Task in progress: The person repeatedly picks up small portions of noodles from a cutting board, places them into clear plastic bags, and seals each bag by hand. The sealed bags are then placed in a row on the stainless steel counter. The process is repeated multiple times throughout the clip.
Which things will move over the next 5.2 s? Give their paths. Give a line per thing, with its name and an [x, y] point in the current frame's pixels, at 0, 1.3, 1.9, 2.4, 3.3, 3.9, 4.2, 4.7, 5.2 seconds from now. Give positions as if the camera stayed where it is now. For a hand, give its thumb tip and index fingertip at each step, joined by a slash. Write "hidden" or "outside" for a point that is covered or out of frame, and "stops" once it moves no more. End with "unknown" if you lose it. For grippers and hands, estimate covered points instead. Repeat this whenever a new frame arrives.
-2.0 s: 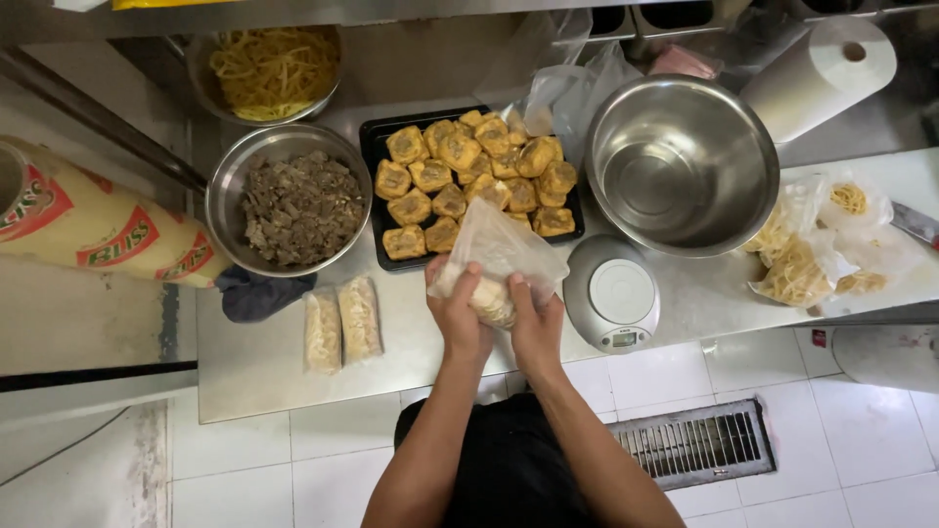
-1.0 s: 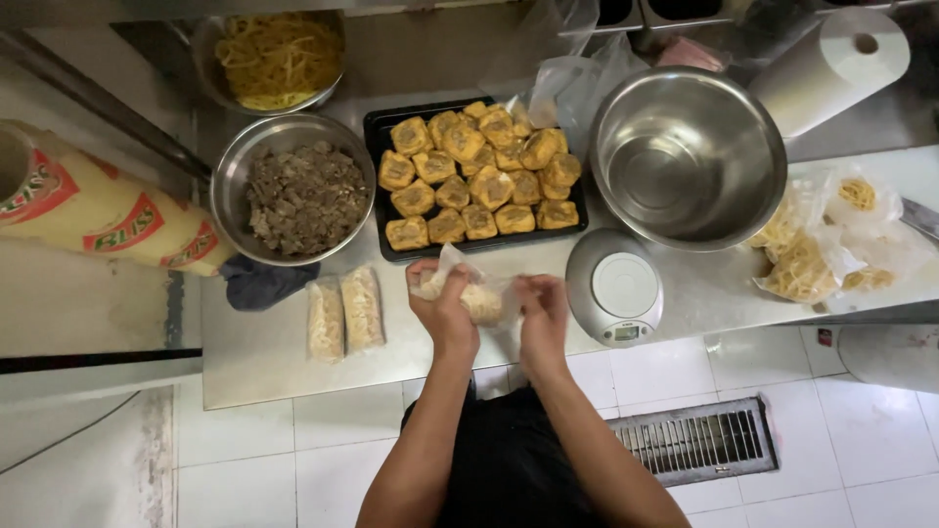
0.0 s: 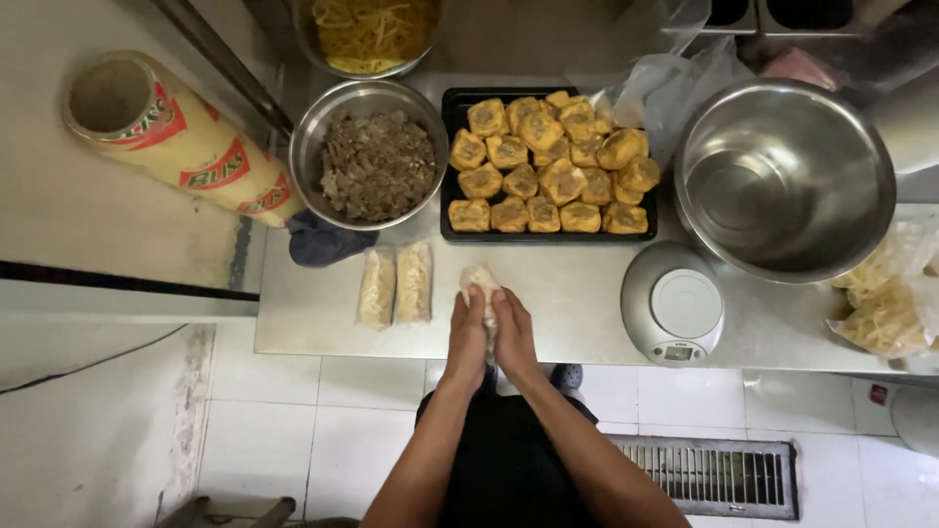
clear plastic bag of noodles: [480, 298] [448, 270] [446, 279] stops
clear plastic bag of noodles: [889, 317] [889, 317] [917, 314] [705, 330] [564, 283] [551, 286] [561, 286] [562, 302] [556, 302]
left hand: [478, 266]/[466, 280] [462, 284]/[466, 263] [546, 314]/[544, 301] [691, 315]/[689, 321] [544, 275]/[549, 273] [525, 280]/[533, 255] [532, 276]/[541, 275] [541, 292]/[538, 293] [523, 269]/[525, 277]
right hand: [493, 286]/[483, 282] [796, 335]/[805, 325] outside [704, 353]/[725, 370] [575, 301]/[580, 292] [575, 284]/[583, 283] [576, 286]/[584, 289] [589, 287]/[603, 302] [601, 277]/[602, 284]

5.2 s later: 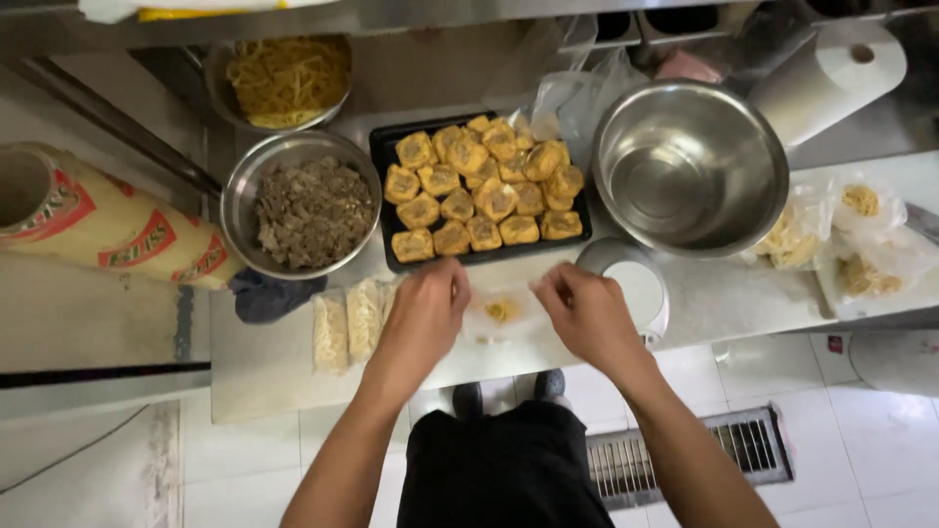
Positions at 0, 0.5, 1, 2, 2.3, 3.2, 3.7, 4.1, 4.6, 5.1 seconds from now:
clear plastic bag of noodles: [500, 311] [505, 293] [519, 289] [516, 242] [519, 229] [514, 254] [510, 257] [511, 294] [514, 293] [516, 284]
left hand: [463, 285]/[466, 292] [467, 284]/[472, 278] [468, 294]/[474, 293] [468, 231]/[465, 229] [485, 173]/[484, 190] [476, 234]/[487, 231] [480, 262]/[485, 271] [495, 283]/[495, 282] [489, 277]/[490, 285] [487, 263]/[492, 280]
right hand: [537, 280]/[541, 286] [549, 295]/[545, 275] [569, 279]/[562, 268] [583, 238]/[595, 234] [537, 265]/[559, 183] [567, 250]/[564, 257] [545, 285]/[541, 288] [533, 291]/[535, 298] [540, 290]/[541, 301] [535, 279]/[522, 281]

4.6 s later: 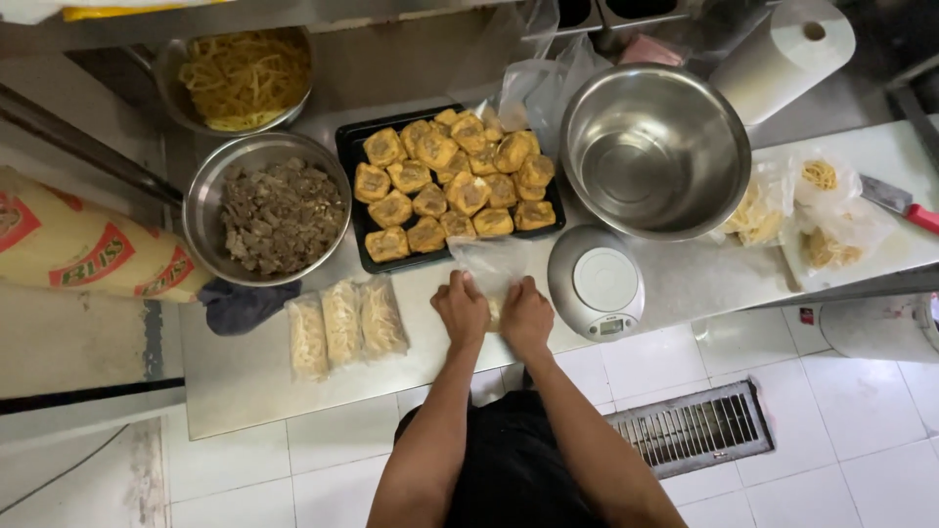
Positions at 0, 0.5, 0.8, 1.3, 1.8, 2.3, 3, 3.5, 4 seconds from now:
clear plastic bag of noodles: [493, 287] [493, 279] [499, 266] [481, 272] [475, 279] [456, 274] [507, 289] [484, 288] [411, 312]
left hand: [467, 274]/[468, 282] [462, 260]/[468, 276] [454, 239]/[460, 242] [487, 267]/[440, 268] [459, 256]/[433, 257] [466, 255]/[455, 260] [490, 278]/[492, 277] [458, 291]/[472, 302] [392, 306]/[392, 304]
right hand: [519, 283]/[521, 294] [512, 273]/[500, 275] [507, 276]/[501, 289] [511, 287]/[502, 284] [503, 268]/[506, 274] [457, 313]/[468, 265] [499, 281]/[502, 266] [472, 298]/[498, 263] [415, 375]/[423, 282]

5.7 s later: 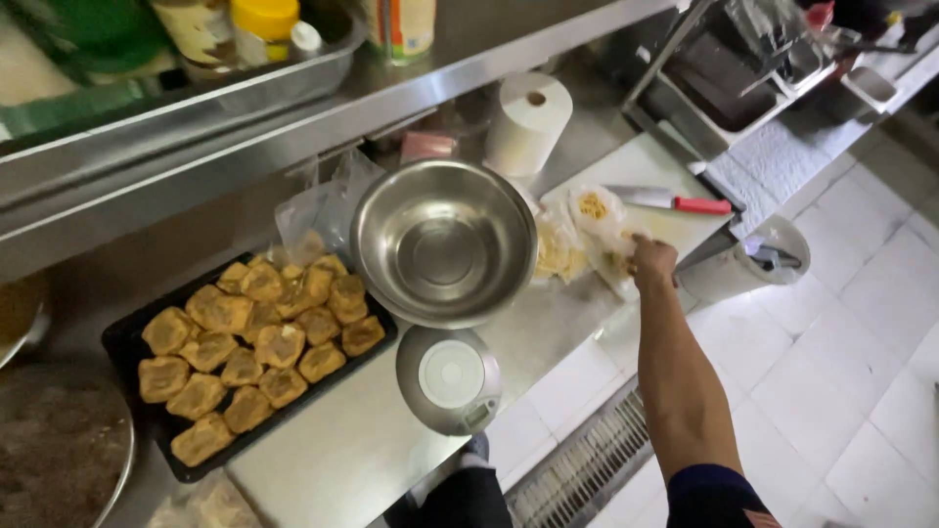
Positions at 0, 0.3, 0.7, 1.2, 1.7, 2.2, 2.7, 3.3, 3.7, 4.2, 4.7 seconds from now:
clear plastic bag of noodles: [621, 258] [641, 275] [422, 426] [262, 526] outside outside outside outside outside outside [190, 526]
right hand: [634, 226]/[644, 239] [666, 260]/[671, 262] [472, 415]/[483, 417] [344, 428]/[329, 442] [283, 461]/[289, 446] [317, 431]/[317, 417] [283, 468]/[296, 453] [330, 463]/[316, 454] outside/[301, 504] [308, 427]/[323, 456] [296, 484]/[311, 476]

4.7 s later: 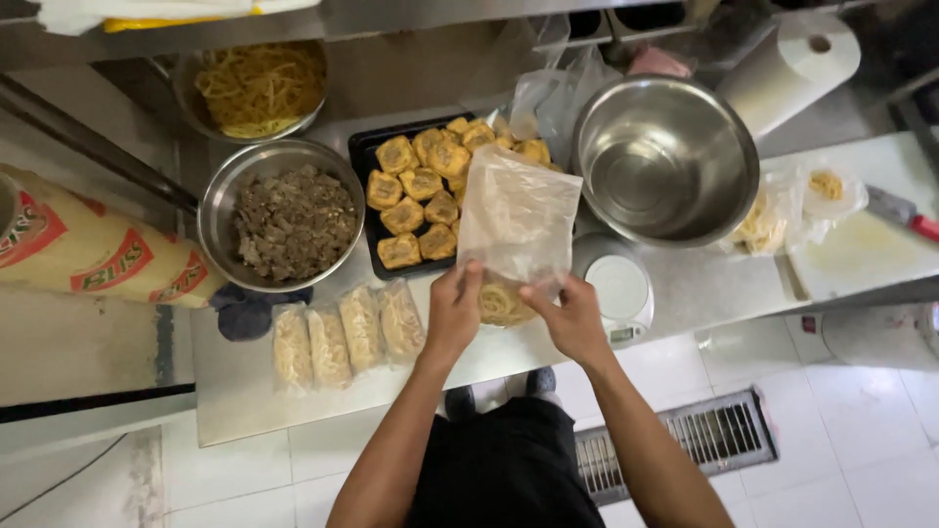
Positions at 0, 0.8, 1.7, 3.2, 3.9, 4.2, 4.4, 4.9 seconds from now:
clear plastic bag of noodles: [512, 257] [514, 277] [516, 285] stops
left hand: [472, 262]/[482, 287] [472, 258]/[477, 280] [455, 250]/[470, 257] [486, 297]/[491, 296] [500, 299]/[496, 291] [502, 283]/[498, 303] [495, 276]/[503, 301] [491, 280]/[477, 282]
right hand: [512, 295]/[523, 295] [545, 286]/[579, 231] [471, 351]/[504, 316] [525, 306]/[530, 299] [528, 292]/[537, 296] [525, 292]/[534, 304] [522, 292]/[531, 308] [548, 290]/[543, 308]

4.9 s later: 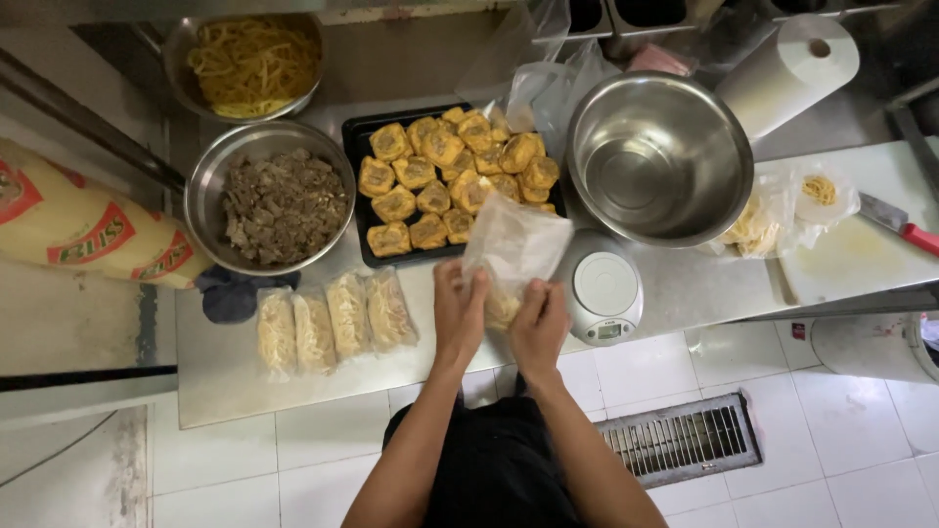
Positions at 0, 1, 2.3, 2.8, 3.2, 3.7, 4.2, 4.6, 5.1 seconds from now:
clear plastic bag of noodles: [509, 274] [468, 296] [416, 280] [436, 313] [445, 317] [460, 340] [305, 348] [241, 339] [239, 327]
left hand: [478, 268]/[466, 270] [449, 277]/[436, 276] [430, 258]/[403, 268] [413, 283]/[413, 283] [432, 278]/[430, 280] [467, 331]/[466, 313] [294, 318]/[276, 334] [242, 306]/[222, 328] [241, 307]/[216, 321]
right hand: [537, 281]/[532, 299] [501, 264]/[488, 279] [431, 326]/[426, 287] [454, 294]/[452, 306] [459, 304]/[446, 296] [454, 315]/[441, 321] [439, 332]/[429, 350] [472, 327]/[458, 343] [532, 324]/[514, 337]

